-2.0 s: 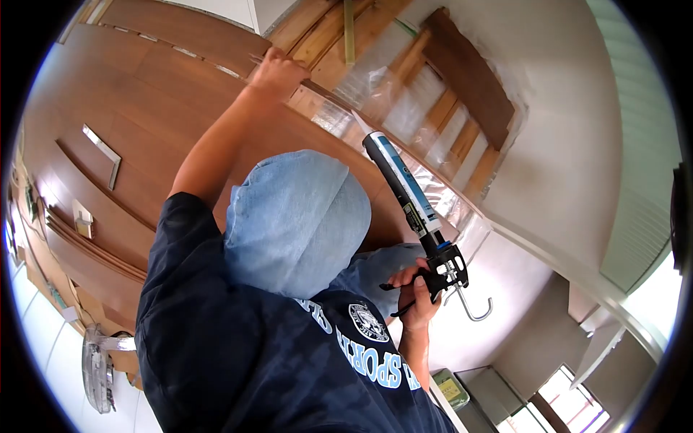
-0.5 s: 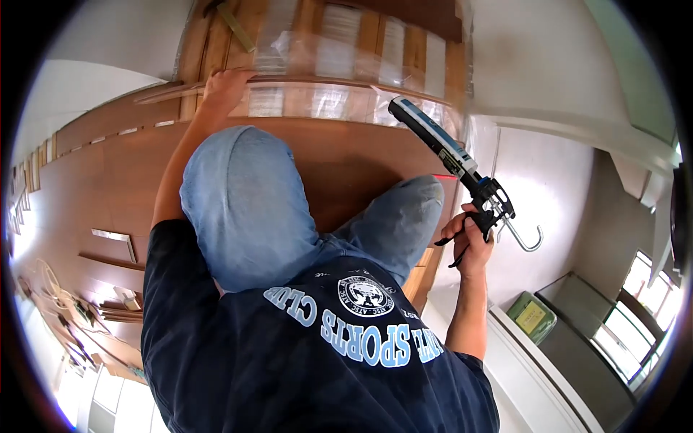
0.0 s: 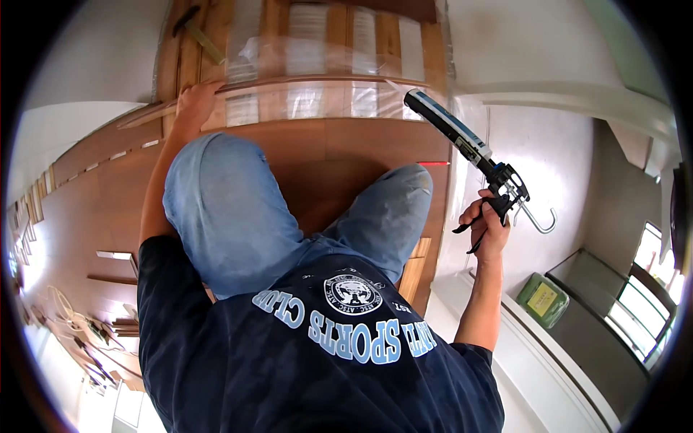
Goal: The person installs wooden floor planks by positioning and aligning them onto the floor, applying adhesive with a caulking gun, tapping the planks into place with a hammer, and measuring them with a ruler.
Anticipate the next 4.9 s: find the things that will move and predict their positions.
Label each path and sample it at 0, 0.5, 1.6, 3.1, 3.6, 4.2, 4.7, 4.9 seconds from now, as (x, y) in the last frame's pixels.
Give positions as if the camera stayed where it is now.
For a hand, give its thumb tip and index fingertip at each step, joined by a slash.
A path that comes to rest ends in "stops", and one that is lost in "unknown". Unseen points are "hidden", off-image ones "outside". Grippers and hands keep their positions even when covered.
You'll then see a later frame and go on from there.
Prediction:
black caulking gun: (482, 160) (507, 165) (485, 160) (467, 240) stops
brown wooden floor plank: (287, 81) (299, 79) (328, 75) (298, 117) (288, 97) (317, 97) (332, 96) (336, 93)
left hand: (210, 93)/(222, 83) (216, 95)/(221, 82) (246, 82)/(252, 76) (283, 142)/(288, 128) (234, 96)/(228, 81) (228, 94)/(227, 80) (232, 90)/(231, 79) (238, 91)/(236, 78)
right hand: (487, 203)/(481, 191) (509, 201)/(504, 189) (481, 214)/(478, 192) (382, 133)/(368, 127) (384, 107)/(371, 101) (368, 107)/(362, 116) (369, 102)/(362, 114) (377, 104)/(369, 120)

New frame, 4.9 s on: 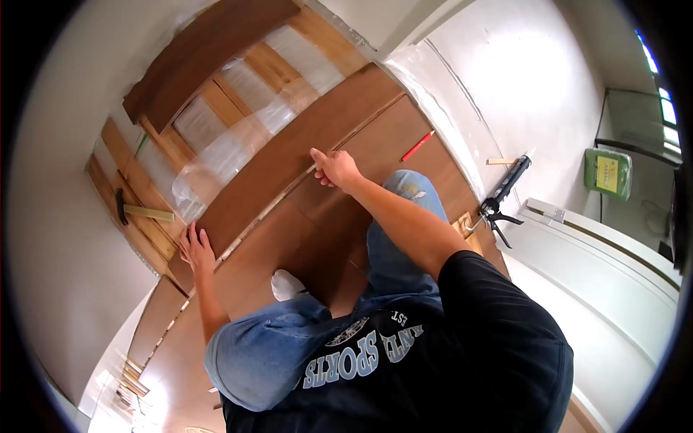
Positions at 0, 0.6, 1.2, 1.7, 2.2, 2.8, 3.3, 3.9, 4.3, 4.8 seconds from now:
brown wooden floor plank: (273, 168) (280, 165) (296, 156) (296, 153) (290, 158) (266, 176) (252, 186) (248, 195) (242, 202) (261, 199)
left hand: (203, 232)/(193, 222) (219, 230)/(200, 215) (221, 230)/(205, 214) (223, 229)/(204, 214) (222, 230)/(203, 214) (256, 298)/(236, 286) (229, 279)/(217, 270) (225, 262)/(207, 252) stops
right hand: (312, 151)/(319, 169) (317, 103)/(320, 96) (324, 99)/(324, 97) (326, 94)/(325, 94) (325, 94)/(326, 91) (316, 102)/(319, 87) (294, 153)/(287, 134) (207, 196)/(196, 173) (204, 211)/(186, 194) (161, 223)/(150, 204)

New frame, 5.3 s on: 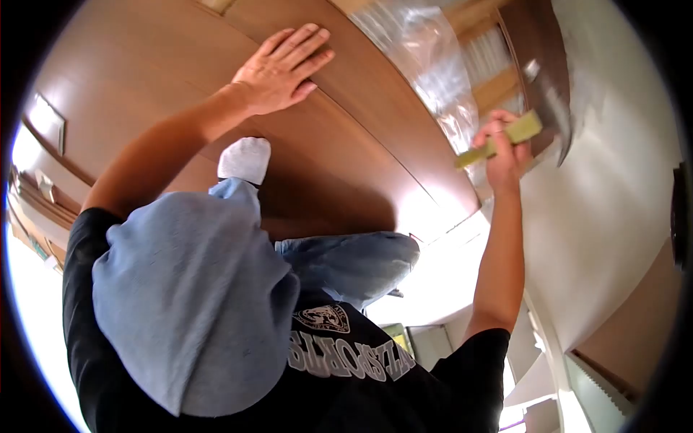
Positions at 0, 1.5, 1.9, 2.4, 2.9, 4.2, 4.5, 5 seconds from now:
claw hammer with yellowish handle: (522, 129) (483, 122) (461, 116) (417, 45) outside outside stops
left hand: (312, 83)/(334, 53) (342, 136)/(368, 107) (343, 137)/(368, 108) (340, 136)/(363, 107) (336, 134)/(360, 107) (330, 139)/(355, 114) (313, 136)/(341, 117) (191, 115)/(199, 87)
right hand: (486, 121)/(482, 118) (477, 131)/(489, 119) (460, 122)/(468, 105) (413, 52)/(426, 36) outside (407, 60)/(416, 43) (410, 246)/(425, 239) (412, 267)/(422, 259)

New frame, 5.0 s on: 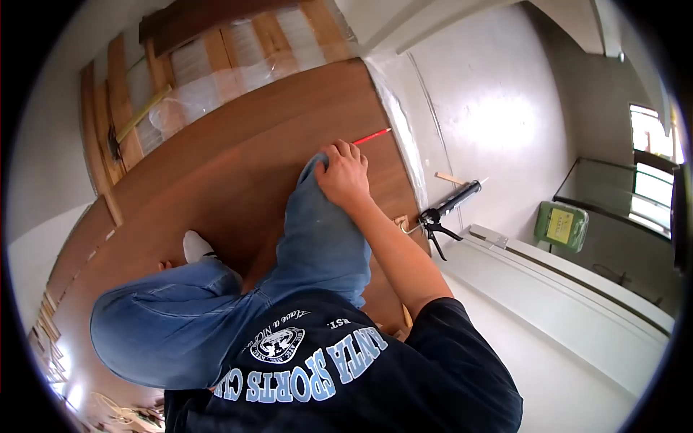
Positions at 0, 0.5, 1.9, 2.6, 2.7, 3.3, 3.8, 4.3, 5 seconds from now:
claw hammer with yellowish handle: (132, 122) (132, 122) (121, 134) (109, 254) (108, 250) (102, 239) (93, 231) stops
left hand: (165, 266)/(155, 253) (165, 273)/(156, 263) (111, 130)/(115, 135) (112, 244)/(117, 249) (113, 240)/(117, 246) (114, 233)/(110, 238) (108, 225)/(102, 228) (106, 229)/(101, 234) (110, 225)/(108, 232)
right hand: (323, 163)/(328, 148) (327, 165)/(328, 151) (339, 101)/(364, 91) (352, 90)/(374, 83) stops

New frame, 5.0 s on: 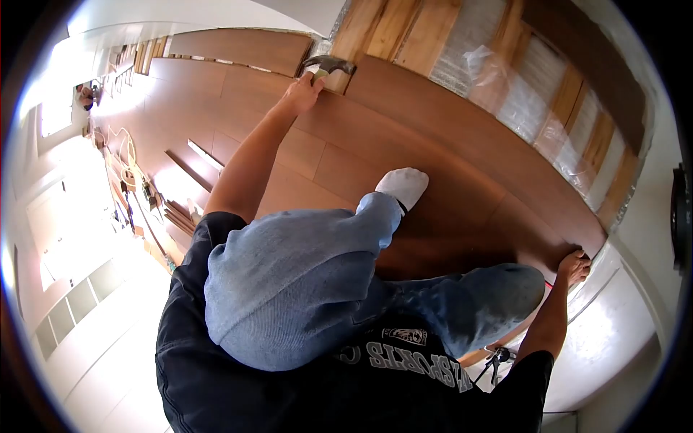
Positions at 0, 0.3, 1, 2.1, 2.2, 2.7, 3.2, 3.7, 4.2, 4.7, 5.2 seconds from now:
claw hammer with yellowish handle: (312, 82) (312, 76) (318, 76) (367, 40) (367, 40) (367, 40) (298, 90) (289, 98) (308, 89) stops
left hand: (323, 78)/(311, 77) (323, 76)/(311, 76) (322, 77)/(309, 73) (401, 48)/(369, 25) (400, 49)/(369, 24) (397, 55)/(361, 28) (332, 96)/(325, 88) (299, 113)/(290, 104) (331, 86)/(328, 69) (397, 60)/(385, 40) (408, 68)/(395, 44)
right hand: (582, 249)/(589, 261) (582, 249)/(589, 262) (582, 250)/(591, 262) (582, 250)/(592, 261) (582, 250)/(592, 261) (582, 250)/(591, 262) (581, 249)/(587, 258) (464, 129)/(479, 105) (462, 140)/(480, 113) (454, 140)/(480, 113) (454, 142)/(480, 114)

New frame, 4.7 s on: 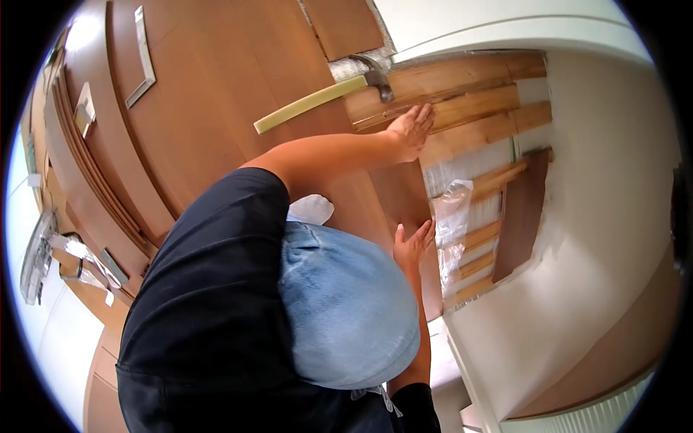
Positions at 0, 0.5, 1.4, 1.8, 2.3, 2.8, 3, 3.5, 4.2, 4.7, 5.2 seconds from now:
left hand: (422, 146)/(430, 120) (423, 160)/(432, 131) (410, 175)/(426, 146) (435, 154)/(451, 134) (434, 158)/(450, 136) (495, 263)/(509, 251) (475, 330)/(482, 322) (442, 326)/(451, 322) (448, 325)/(450, 323) (439, 318)/(444, 318) (443, 321)/(444, 313)
right hand: (401, 226)/(431, 221) (400, 227)/(431, 221) (373, 276)/(392, 266) (382, 343)/(394, 342) (387, 344)/(396, 343) (389, 356)/(393, 353) (386, 349)/(392, 350) (380, 340)/(388, 342) stops

